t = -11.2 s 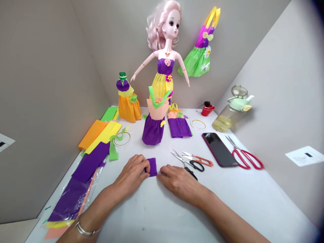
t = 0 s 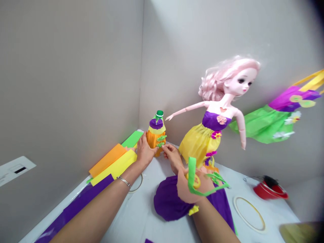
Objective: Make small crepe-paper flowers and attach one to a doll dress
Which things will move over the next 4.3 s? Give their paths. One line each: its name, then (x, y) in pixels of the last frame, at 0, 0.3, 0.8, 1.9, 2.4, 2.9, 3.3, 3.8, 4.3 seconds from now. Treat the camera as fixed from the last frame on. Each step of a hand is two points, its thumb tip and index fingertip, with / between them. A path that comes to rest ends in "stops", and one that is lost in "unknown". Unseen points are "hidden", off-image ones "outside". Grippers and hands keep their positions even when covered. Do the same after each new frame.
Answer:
right hand: (162, 144)/(161, 146) (163, 146)/(161, 145) (172, 168)/(170, 172) (158, 142)/(159, 145) (164, 142)/(161, 144) (163, 141)/(164, 145) (165, 139)/(168, 144) (169, 142)/(168, 143) (165, 142)/(167, 147)

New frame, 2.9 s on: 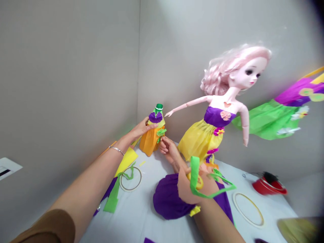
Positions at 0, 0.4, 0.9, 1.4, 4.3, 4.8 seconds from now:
right hand: (162, 138)/(164, 142) (164, 136)/(167, 142) (169, 139)/(167, 140) (164, 139)/(166, 144) unknown

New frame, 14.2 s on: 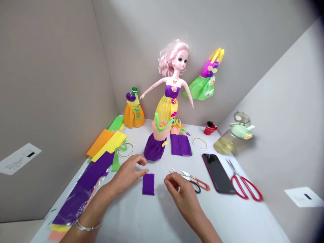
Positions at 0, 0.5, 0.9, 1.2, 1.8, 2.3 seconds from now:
left hand: (148, 170)/(146, 166) (145, 179)/(148, 173) (145, 192)/(146, 194) (144, 189)/(145, 192) (144, 190)/(147, 192) (146, 194)/(146, 191)
right hand: (167, 181)/(167, 187) (163, 183)/(160, 182) (154, 197)/(149, 200) (154, 193)/(151, 198) (154, 192)/(152, 196) (154, 191)/(150, 192)

